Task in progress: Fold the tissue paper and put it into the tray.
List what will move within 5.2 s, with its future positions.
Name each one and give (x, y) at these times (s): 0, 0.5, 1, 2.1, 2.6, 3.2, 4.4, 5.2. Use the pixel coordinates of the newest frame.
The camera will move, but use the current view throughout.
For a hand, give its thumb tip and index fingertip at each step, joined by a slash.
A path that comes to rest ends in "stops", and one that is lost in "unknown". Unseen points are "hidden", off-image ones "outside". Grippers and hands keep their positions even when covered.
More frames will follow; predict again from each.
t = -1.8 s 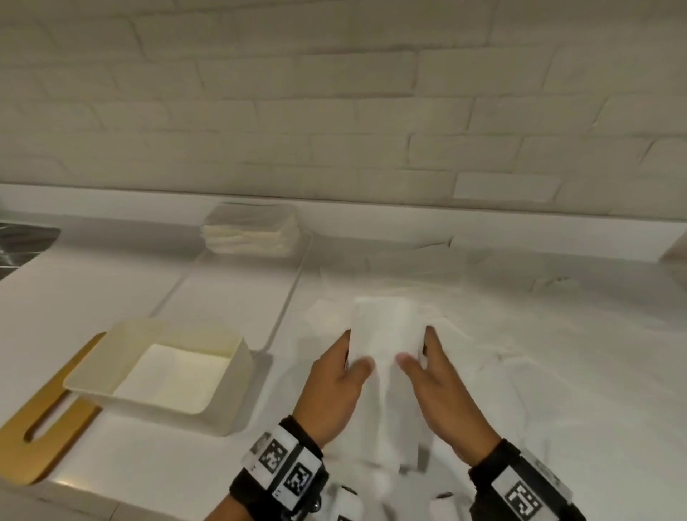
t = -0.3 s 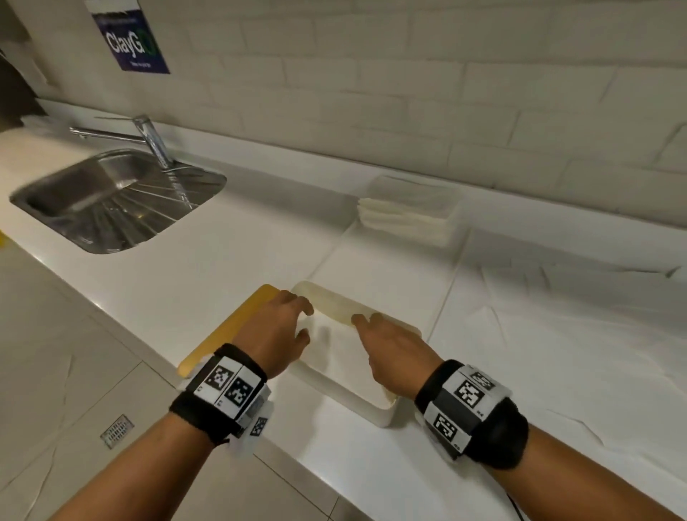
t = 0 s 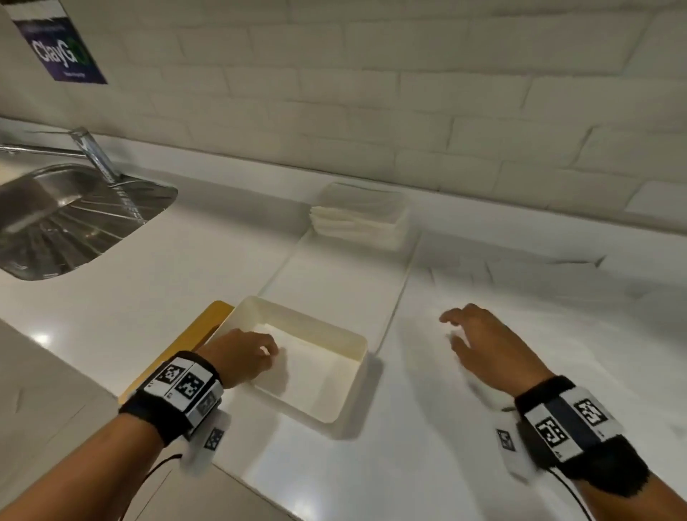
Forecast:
white tissue paper bunch: hidden (518, 315) (492, 359) (453, 389) (440, 424) (507, 428) (410, 342) (309, 371)
left hand: (271, 354)/(277, 355) (506, 359)/(515, 347) (464, 339)/(468, 332) (440, 377)/(434, 364) (420, 399)/(429, 399) (511, 386)/(492, 374) (410, 336)/(408, 309) (267, 342)/(268, 313)
right hand: (454, 335)/(439, 316) (554, 340)/(539, 330) (531, 403)/(518, 357) (507, 348)/(503, 338) (509, 328)/(497, 318) (537, 415)/(549, 375) (472, 372)/(463, 331) (402, 341)/(365, 319)

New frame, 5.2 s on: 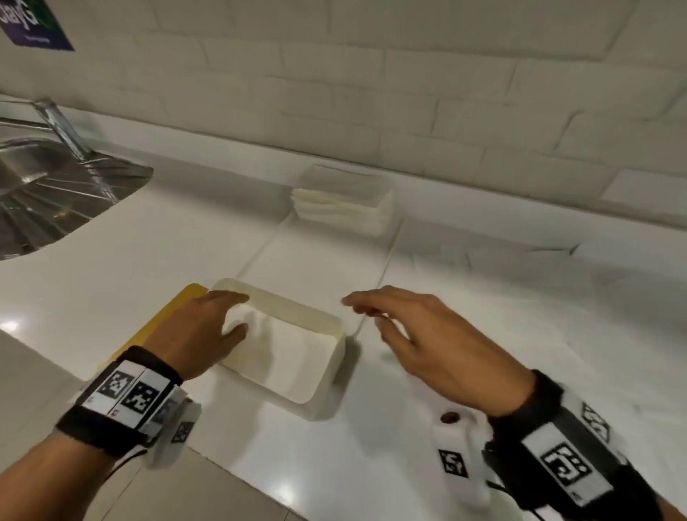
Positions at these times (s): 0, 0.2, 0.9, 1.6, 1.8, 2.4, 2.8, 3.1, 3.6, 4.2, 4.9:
white tissue paper bunch: hidden hidden (595, 381) (490, 363) (481, 357) (476, 397) (614, 427) (649, 436) (676, 438) outside outside
left hand: (245, 324)/(246, 295) (262, 353)/(266, 351) (592, 398)/(577, 322) (486, 334)/(463, 334) (480, 327)/(460, 323) (475, 367)/(469, 365) (575, 378)/(561, 374) (564, 382)/(562, 374) (654, 400)/(659, 369) (666, 418)/outside (588, 483)/(513, 453)
right hand: (378, 321)/(342, 299) (535, 373)/(513, 341) (661, 372)/(630, 384) (568, 422)/(573, 403) (561, 420)/(571, 367) (633, 373)/(644, 408) outside outside outside outside outside

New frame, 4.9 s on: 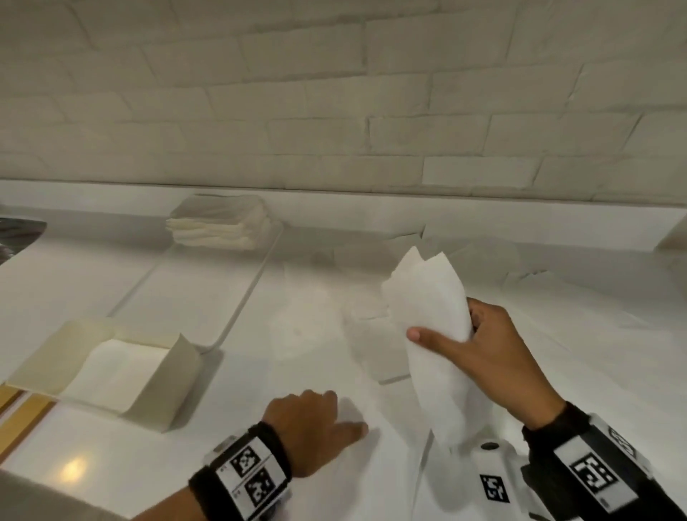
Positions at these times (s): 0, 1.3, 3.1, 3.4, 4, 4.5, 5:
white tissue paper bunch: (438, 338) (347, 387) (120, 372) stops
white tissue paper bunch: hidden hidden hidden hidden (450, 398) (352, 359) (277, 366)
left hand: (371, 429)/(330, 419) (352, 352)/(359, 330) unknown
right hand: (411, 335)/(422, 320) (365, 322)/(371, 310) (395, 380)/(393, 349) (439, 438)/(425, 395) (472, 391)/(487, 393) (342, 373)/(338, 364) (318, 360)/(320, 335)

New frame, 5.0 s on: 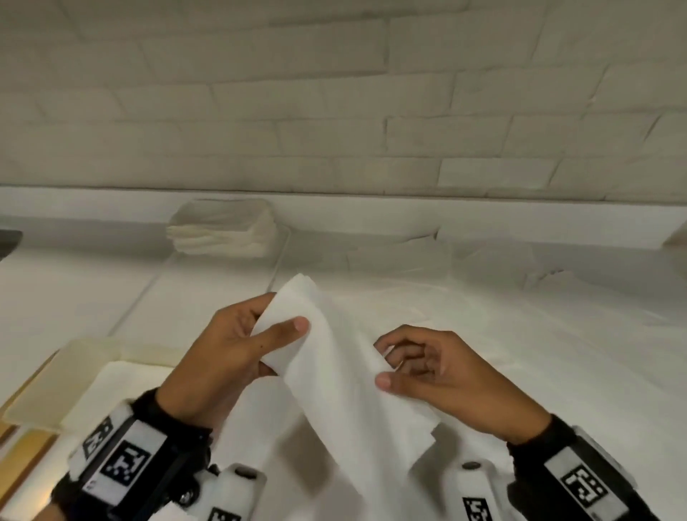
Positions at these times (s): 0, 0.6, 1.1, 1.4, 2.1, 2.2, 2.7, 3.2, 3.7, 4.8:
white tissue paper bunch: (343, 392) (98, 382) (125, 402) (142, 394) stops
white tissue paper bunch: hidden hidden hidden hidden (541, 466) (541, 466) (566, 509) (628, 401) (496, 346) (434, 333)
left hand: (302, 327)/(315, 317) (16, 369)/(17, 351) (63, 376)/(73, 347) (74, 378)/(83, 349) (453, 366)/(457, 348) (531, 431)/(549, 422) outside/(569, 508) (686, 401)/(657, 381) (523, 334)/(532, 339) (433, 309)/(439, 306)
right hand: (378, 379)/(374, 351) (128, 376)/(122, 334) (151, 378)/(154, 361) (173, 367)/(134, 358) (615, 511)/(579, 460) (616, 489)/(585, 463) outside/(588, 482) outside outside (548, 385)/(535, 375)

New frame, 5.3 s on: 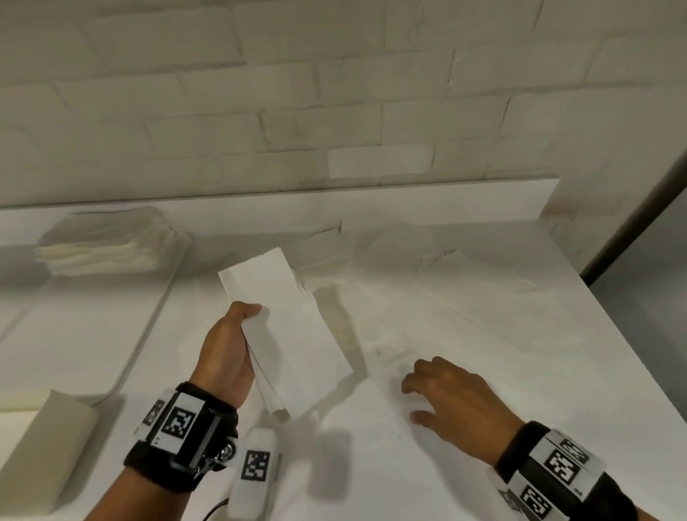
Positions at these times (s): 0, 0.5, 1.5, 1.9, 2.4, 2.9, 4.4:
white tissue paper bunch: (286, 331) (362, 337) (342, 382) (292, 380) (250, 332) (264, 324) outside
left hand: (263, 307)/(275, 301) (371, 329)/(375, 315) (320, 342)/(336, 350) (290, 363)/(293, 346) (238, 332)/(224, 306) (251, 344)/(249, 313) outside
right hand: (406, 409)/(398, 386) (405, 288)/(370, 296) (358, 376)/(361, 373) (317, 363)/(319, 329) (263, 333)/(259, 310) (281, 341)/(265, 307) outside

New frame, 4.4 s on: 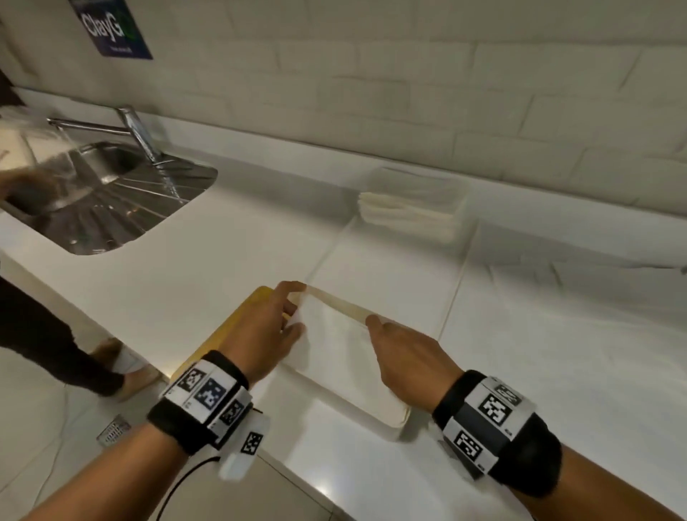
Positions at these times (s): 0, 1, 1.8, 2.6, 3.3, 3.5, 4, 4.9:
left hand: (302, 322)/(305, 285) (677, 356)/outside outside outside outside outside outside/(672, 427) outside
right hand: (387, 348)/(370, 321) outside outside outside outside outside outside outside

